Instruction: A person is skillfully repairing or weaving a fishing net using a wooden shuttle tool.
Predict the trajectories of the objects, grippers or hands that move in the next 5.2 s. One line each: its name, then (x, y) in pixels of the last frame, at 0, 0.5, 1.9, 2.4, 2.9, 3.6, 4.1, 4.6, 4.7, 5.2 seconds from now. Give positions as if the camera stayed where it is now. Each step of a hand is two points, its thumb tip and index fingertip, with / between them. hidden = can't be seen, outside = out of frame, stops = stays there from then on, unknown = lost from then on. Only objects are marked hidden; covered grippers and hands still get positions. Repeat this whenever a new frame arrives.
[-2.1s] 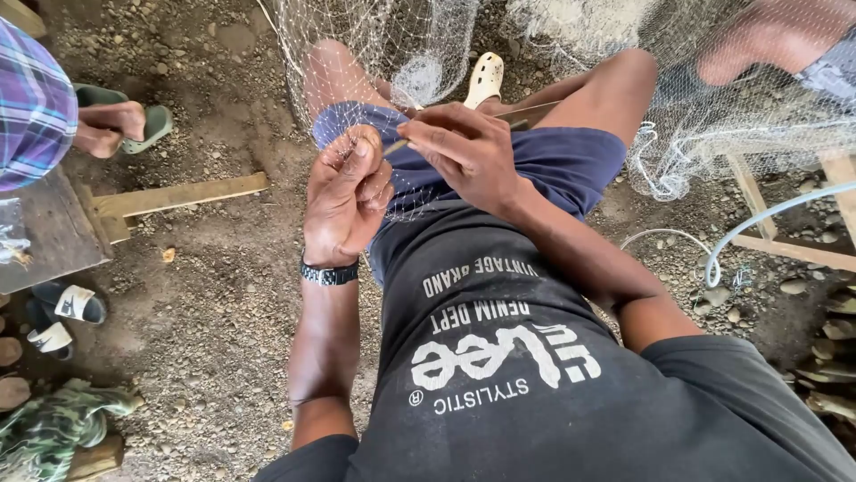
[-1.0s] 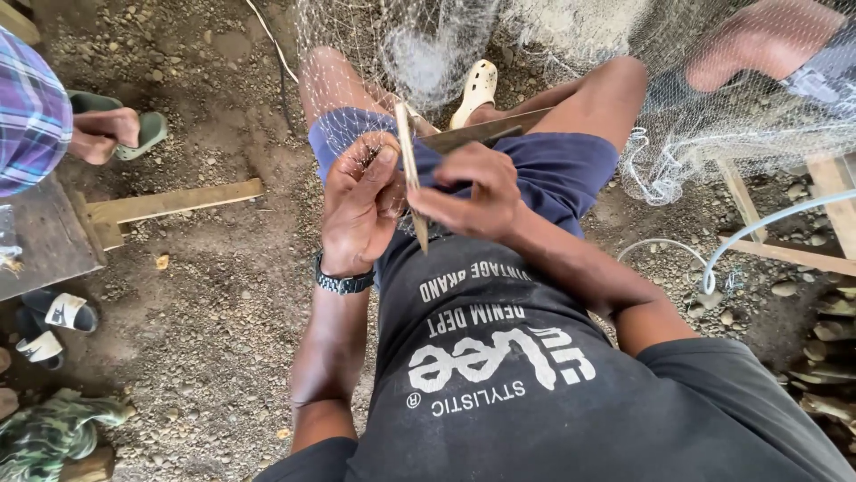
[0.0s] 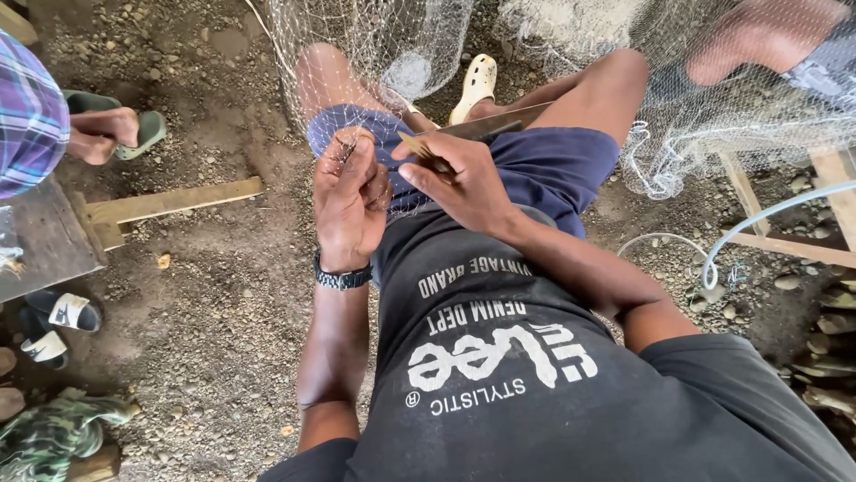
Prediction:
wooden netting shuttle: (425, 153) (436, 184) (395, 148) (394, 147) (396, 158) (392, 198) (392, 198) (427, 197) (427, 200) (418, 178)
white mesh fishing net: (374, 78) (378, 86) (355, 101) (357, 104) (354, 105) (343, 121) (351, 122) (377, 85) (375, 84) (360, 90)
left hand: (367, 147)/(371, 144) (375, 158)/(381, 162) (341, 166)/(348, 163) (349, 174)/(356, 176) (343, 173)/(349, 171) (345, 207)/(348, 202) (356, 213)/(354, 204) (380, 166)/(383, 167) (382, 162)/(382, 162) (352, 163)/(352, 165)
right hand: (402, 168)/(398, 153) (412, 178)/(405, 178) (364, 166)/(366, 164) (357, 161)/(363, 167) (371, 172)/(368, 171) (361, 206)/(349, 210) (363, 220)/(359, 213) (404, 199)/(388, 186) (405, 200)/(394, 193) (389, 177)/(369, 166)

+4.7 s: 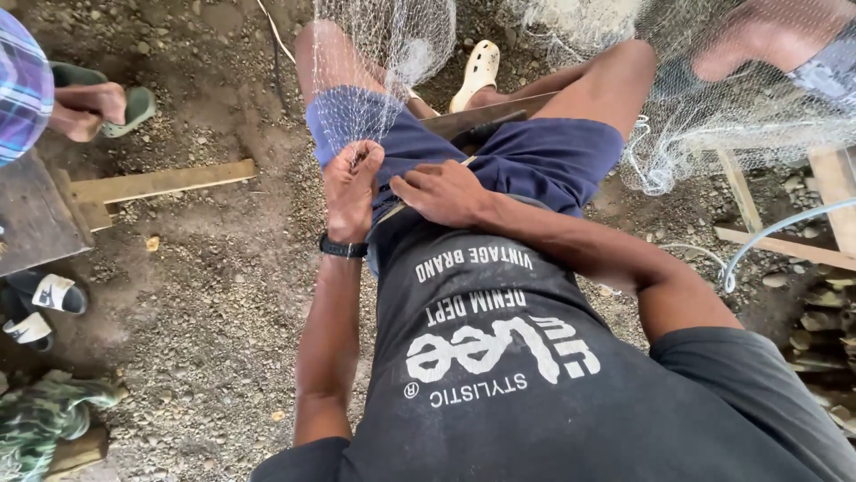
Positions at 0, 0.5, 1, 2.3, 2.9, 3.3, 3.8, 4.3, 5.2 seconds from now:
wooden netting shuttle: (425, 190) (419, 167) (428, 225) (363, 222) (428, 141) (412, 150) (363, 172) (425, 209) (412, 107)
white mesh fishing net: (374, 67) (359, 73) (350, 79) (366, 94) (349, 96) (349, 98) (358, 98) (343, 88) (345, 92)
left hand: (381, 149)/(381, 149) (349, 149)/(349, 151) (349, 175)/(347, 167) (347, 186)/(352, 181) (334, 182)/(345, 181) (346, 180)/(354, 177) (360, 182)/(368, 175) (343, 167)/(343, 157) (354, 175)/(346, 165)
right hand: (403, 189)/(391, 181) (389, 165)/(368, 153) (388, 225)/(369, 210) (358, 233)/(339, 234) (411, 143)/(383, 145) (381, 157)/(363, 156) (365, 190)/(344, 174) (423, 244)/(409, 238) (397, 125)/(378, 114)

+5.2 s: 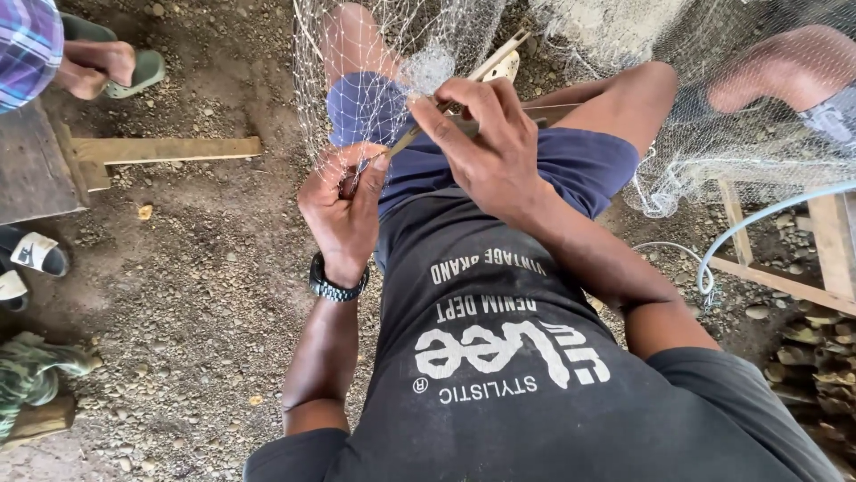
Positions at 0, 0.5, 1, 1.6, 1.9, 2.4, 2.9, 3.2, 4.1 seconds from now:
wooden netting shuttle: (452, 96) (442, 163) (515, 181) (434, 164) (428, 173) (425, 177) (459, 187) (476, 148) (545, 195)
white mesh fishing net: (384, 74) (387, 75) (381, 81) (386, 81) (393, 86) (392, 79) (371, 35) (397, 45) (417, 47)
left hand: (382, 160)/(374, 148) (377, 161)/(378, 157) (373, 167)/(370, 158) (378, 158)/(378, 151) (384, 171)/(383, 162) (375, 167)/(377, 162) (341, 96)/(357, 94) (359, 94)/(380, 97) (394, 103)/(408, 109)
right hand: (432, 113)/(418, 99) (429, 178)/(414, 162) (526, 186)/(481, 197) (403, 164)/(386, 166) (400, 181)/(392, 177) (400, 190)/(389, 183) (463, 190)/(410, 163) (463, 156)/(444, 148) (521, 192)/(507, 178)

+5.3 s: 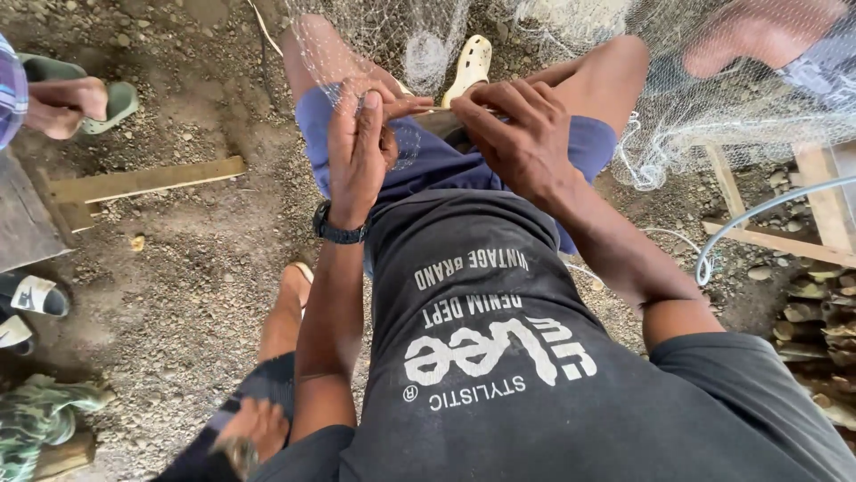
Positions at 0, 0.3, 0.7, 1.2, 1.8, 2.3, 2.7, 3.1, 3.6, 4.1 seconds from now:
wooden netting shuttle: (481, 107) (455, 117) (450, 132) (468, 126) (429, 179) (410, 275) (389, 252) (378, 235) (376, 240) (365, 234)
white mesh fishing net: (377, 54) (384, 58) (382, 46) (396, 31) (393, 24) (355, 18) (363, 23) (378, 29) (402, 37) (421, 33)
left hand: (373, 96)/(391, 111) (377, 96)/(390, 102) (358, 120)/(363, 109) (356, 114)/(379, 88) (360, 101)/(390, 99) (321, 94)/(351, 88) (336, 96)/(344, 73) (349, 89)/(375, 107) (405, 119)/(403, 111) (465, 154)/(436, 111)
right hand: (459, 108)/(455, 101) (429, 128)/(420, 106) (417, 149)/(425, 134) (437, 129)/(416, 115) (390, 211)/(417, 216) (386, 308)/(358, 319) (375, 279)/(332, 280) (364, 253)/(335, 241) (374, 246)/(343, 235) (375, 238)/(323, 221)

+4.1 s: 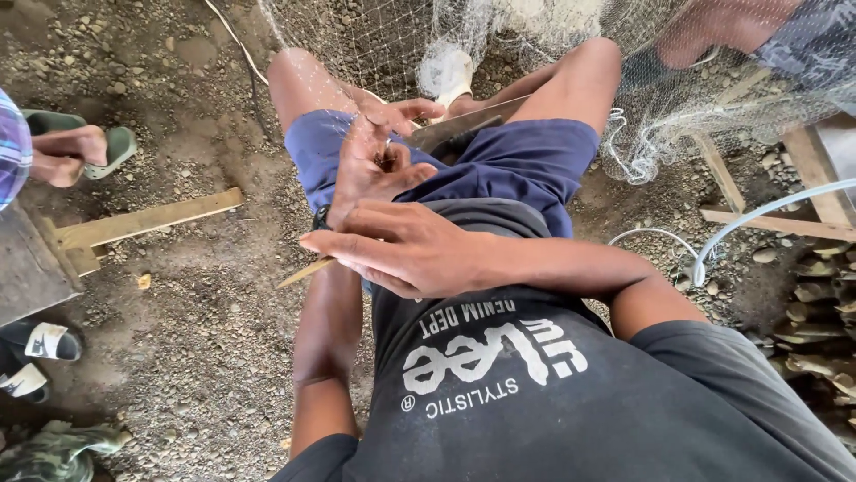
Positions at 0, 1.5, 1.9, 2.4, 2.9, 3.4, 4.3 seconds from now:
wooden netting shuttle: (348, 254) (503, 103) (503, 98) (492, 104) (442, 147) (440, 173) (436, 184)
white mesh fishing net: (388, 60) (368, 68) (365, 69) (365, 71) (365, 89) (371, 90) (373, 103)
left hand: (443, 169)/(410, 131) (366, 125)/(370, 135) (355, 133)/(362, 135) (359, 133)/(366, 129) (360, 157)/(359, 163) (325, 132)/(332, 145) (390, 169)/(389, 156)
right hand: (357, 257)/(306, 245) (463, 87)/(445, 96) (467, 97)/(447, 99) (459, 102)/(441, 108) (424, 153)/(413, 170) (418, 196)/(405, 199) (410, 211)/(396, 210)

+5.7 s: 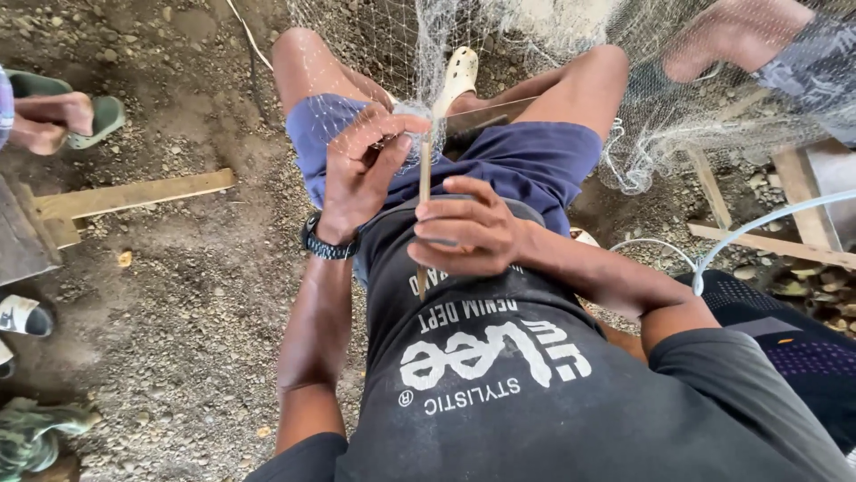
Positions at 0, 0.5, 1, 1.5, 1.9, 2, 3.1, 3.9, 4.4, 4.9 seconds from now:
wooden netting shuttle: (425, 201) (452, 240) (463, 176) (455, 190) (458, 196) (459, 200) (400, 182) (450, 143) (463, 131) (462, 137)
white mesh fishing net: (391, 80) (392, 79) (399, 81) (396, 84) (392, 84) (392, 85) (350, 96) (363, 78) (369, 86) (372, 85)
left hand: (405, 133)/(424, 120) (410, 138)/(432, 124) (409, 135)/(430, 120) (416, 157)/(437, 152) (416, 158)/(433, 141) (416, 158)/(433, 139) (345, 176)/(351, 171) (345, 146)/(369, 162) (354, 146)/(383, 159) (359, 150)/(382, 162)
right hand: (409, 243)/(409, 256) (450, 251)/(432, 246) (461, 172)/(431, 153) (435, 187)/(417, 176) (431, 190)/(417, 174) (430, 192)/(418, 174) (375, 188)/(375, 191) (429, 146)/(390, 134) (426, 138)/(433, 133) (434, 142)/(427, 141)

